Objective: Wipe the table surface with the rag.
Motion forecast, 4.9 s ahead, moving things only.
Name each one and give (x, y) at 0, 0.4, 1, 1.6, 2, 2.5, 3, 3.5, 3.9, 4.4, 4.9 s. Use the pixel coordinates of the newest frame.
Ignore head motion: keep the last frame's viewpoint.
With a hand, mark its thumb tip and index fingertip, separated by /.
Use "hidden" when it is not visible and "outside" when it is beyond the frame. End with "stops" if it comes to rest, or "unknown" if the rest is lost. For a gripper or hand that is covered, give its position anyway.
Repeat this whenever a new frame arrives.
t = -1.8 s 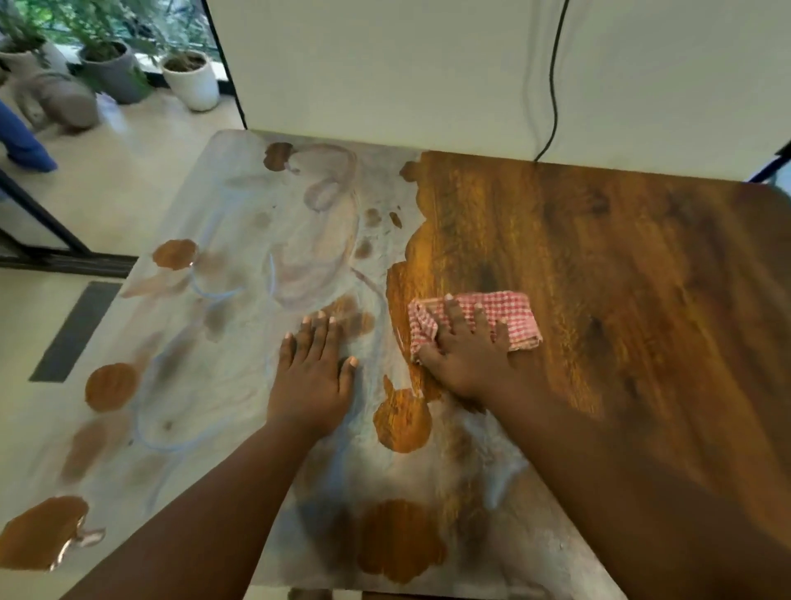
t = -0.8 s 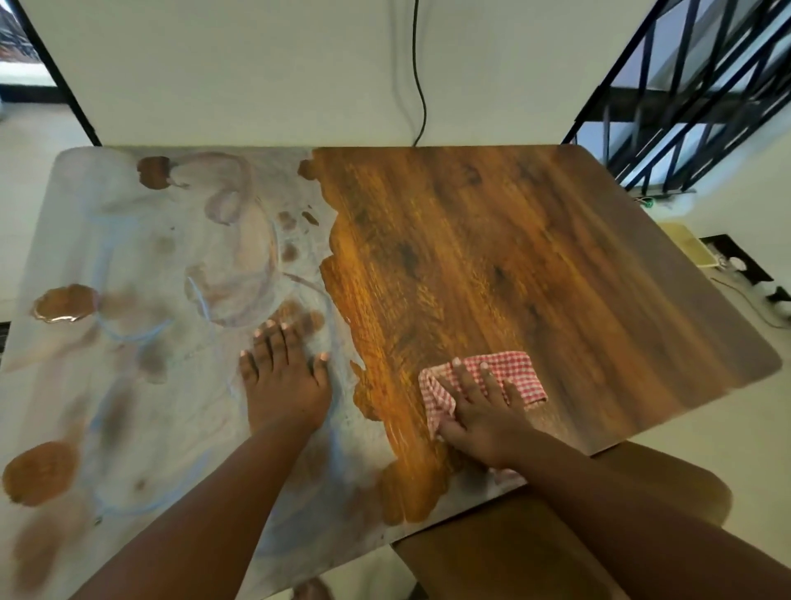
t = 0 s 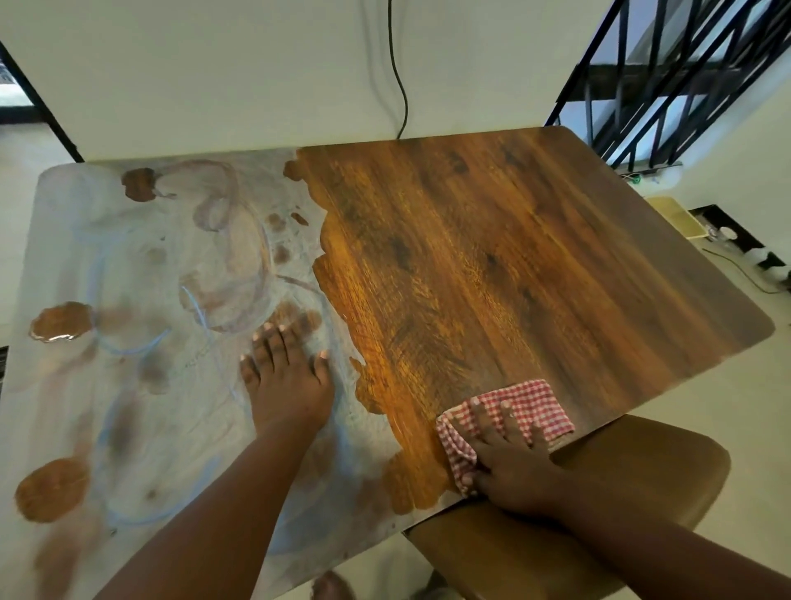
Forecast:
red and white checkered rag: (502, 424) (494, 428) (432, 429) (428, 417) (421, 422) (419, 408) (396, 392) (374, 389) (346, 319) (350, 276) (359, 259)
left hand: (317, 351)/(278, 326) (318, 353)/(280, 327) (318, 352)/(282, 325) (316, 351)/(281, 326) (316, 351)/(279, 324) (311, 347)/(278, 308) (279, 304)/(254, 268) (276, 302)/(254, 267) stops
right hand: (460, 473)/(452, 417) (468, 478)/(444, 431) (407, 497)/(370, 458) (384, 487)/(372, 435) (385, 490)/(367, 439) (379, 460)/(375, 409) (355, 441)/(358, 392) (339, 439)/(337, 402) (299, 356)/(305, 316) (306, 301)/(314, 270) (321, 286)/(327, 263)

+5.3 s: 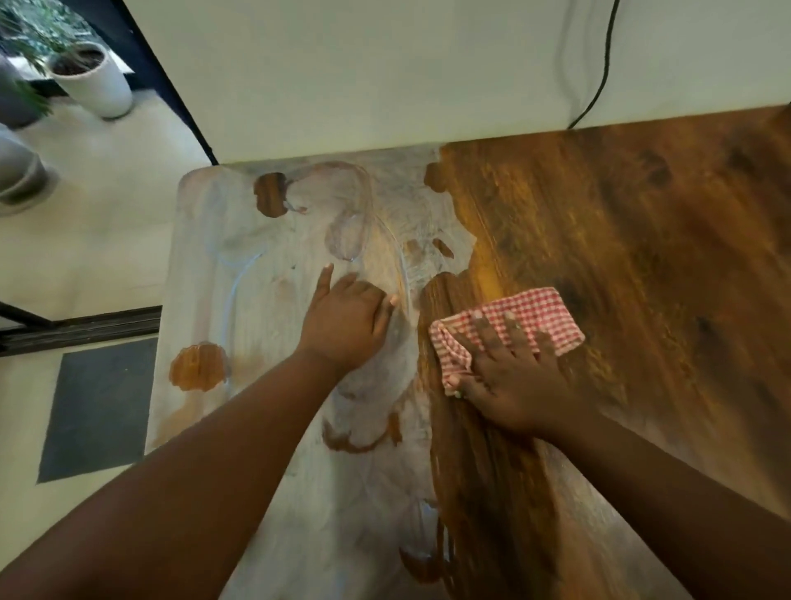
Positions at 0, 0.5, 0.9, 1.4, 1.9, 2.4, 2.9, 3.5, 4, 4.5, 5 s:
red and white checkered rag: (506, 332) (476, 282) (453, 210) (453, 167) (447, 157) (428, 162) (402, 164) (381, 168) (386, 172) (399, 193) (406, 241)
left hand: (392, 295)/(382, 296) (376, 280)/(351, 237) (379, 280)/(351, 236) (380, 279)/(351, 235) (381, 279)/(351, 235) (380, 279)/(349, 235) (381, 278)/(350, 234) (382, 278)/(350, 234) (380, 277)/(339, 233) (377, 279)/(329, 233) (303, 276)/(256, 242)
right hand: (458, 371)/(456, 326) (429, 315)/(432, 275) (398, 225)/(414, 206) (399, 175)/(418, 154) (398, 169)/(422, 146) (373, 168)/(398, 145) (354, 181)/(364, 160) (333, 188)/(341, 162) (339, 196)/(347, 169) (357, 221)/(361, 191) (372, 277)/(367, 238)

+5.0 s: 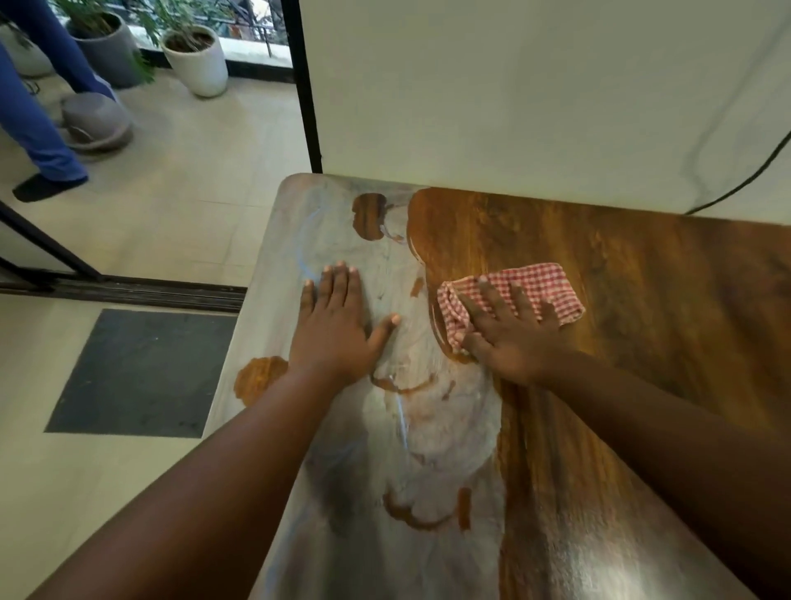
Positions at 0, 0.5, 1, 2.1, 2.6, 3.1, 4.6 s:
red and white checkered rag: (509, 301) (497, 355) (486, 458) outside outside outside outside
left hand: (393, 311)/(349, 263) (376, 305)/(349, 266) (377, 305)/(349, 266) (382, 310)/(351, 270) (419, 465)/(389, 398) (394, 569)/(353, 482) outside/(360, 491)
right hand: (462, 329)/(465, 286) (443, 393)/(445, 343) (427, 512)/(424, 447) outside/(399, 577) outside outside outside

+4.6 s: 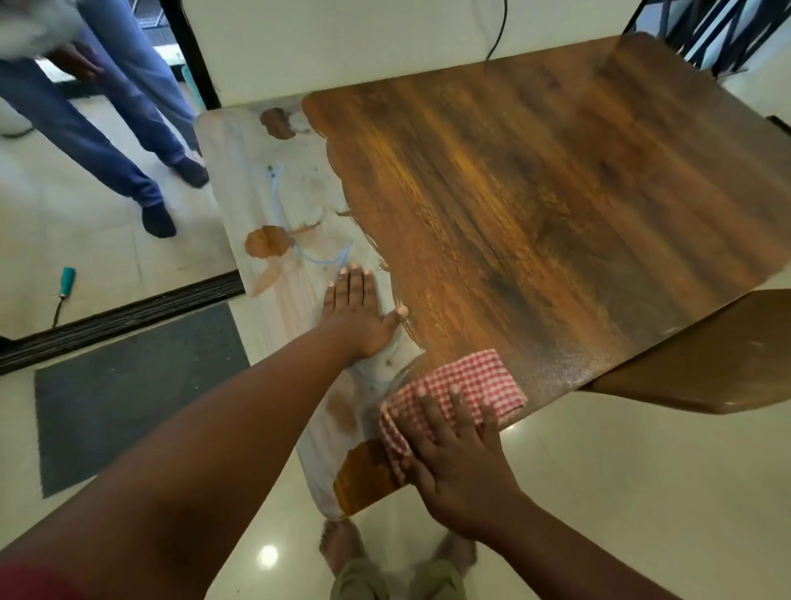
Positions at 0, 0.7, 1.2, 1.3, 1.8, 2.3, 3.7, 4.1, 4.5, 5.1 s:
red and white checkered rag: (450, 403) (412, 445) (349, 443) (373, 449) (346, 434) (429, 309) (349, 196) (370, 228) (351, 186) (316, 121)
left hand: (403, 306)/(365, 269) (402, 305)/(364, 270) (402, 301)/(366, 270) (399, 298)/(366, 270) (400, 297)/(366, 270) (391, 293)/(369, 269) (324, 288)/(313, 244) (322, 286)/(314, 243) (324, 289)/(317, 255) (258, 168)/(233, 149)
right hand: (407, 454)/(396, 408) (390, 502)/(367, 469) (301, 507)/(287, 463) (345, 507)/(330, 476) (297, 499)/(288, 458) (379, 339)/(381, 304) (316, 223)/(307, 200) (347, 272)/(332, 243) (320, 210)/(316, 190) (282, 140)/(285, 128)

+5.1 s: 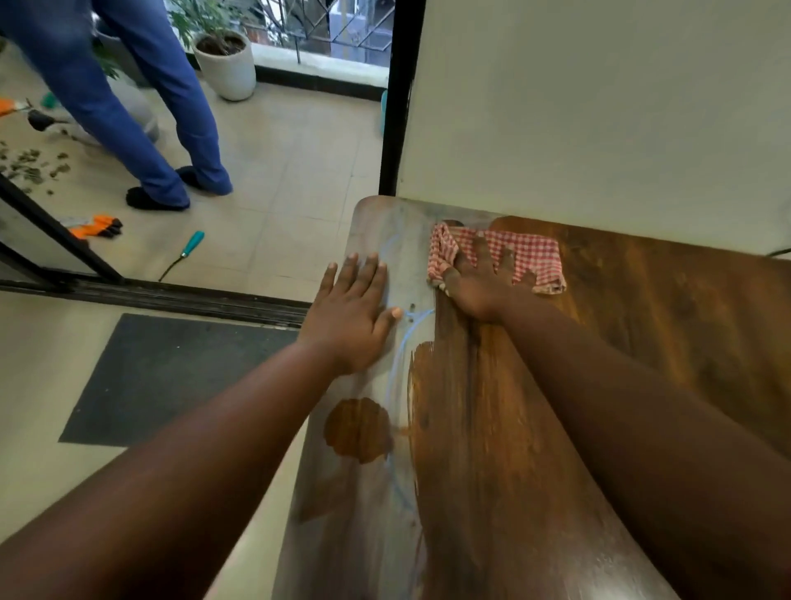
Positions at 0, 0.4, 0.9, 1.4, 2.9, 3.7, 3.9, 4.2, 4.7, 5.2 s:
red and white checkered rag: (497, 259) (490, 231) (486, 238) (455, 243) (462, 287) (426, 295) (432, 258) (405, 220) (407, 215) (398, 241)
left hand: (397, 305)/(382, 261) (396, 302)/(381, 257) (396, 302)/(384, 254) (397, 303)/(376, 253) (400, 306)/(375, 255) (387, 293)/(336, 232) (388, 291)/(336, 234) (394, 292)/(344, 244) (400, 295)/(342, 245) (289, 280)/(260, 275)
right hand: (444, 266)/(455, 245) (438, 229)/(449, 208) (443, 251)/(442, 222) (403, 260)/(405, 227) (405, 307)/(414, 276) (394, 347)/(380, 309) (391, 290)/(395, 256) (357, 238)/(367, 216) (356, 225)/(368, 205) (345, 256)/(359, 230)

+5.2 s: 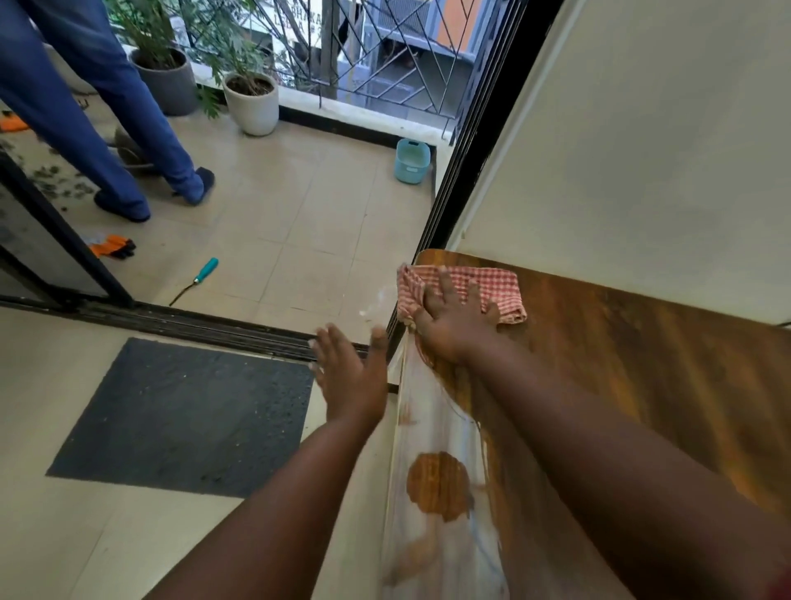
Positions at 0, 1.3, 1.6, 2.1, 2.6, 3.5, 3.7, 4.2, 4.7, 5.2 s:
red and white checkered rag: (461, 294) (449, 535) outside outside outside outside outside outside outside outside
left hand: (381, 331)/(329, 319) (482, 375)/(472, 324) (482, 375)/(472, 324) (481, 379)/(472, 323) outside/(518, 502) outside/(489, 525) outside/(482, 521) outside/(488, 522) outside unknown
right hand: (412, 305)/(419, 280) (391, 594)/(386, 513) outside outside outside outside outside outside outside outside

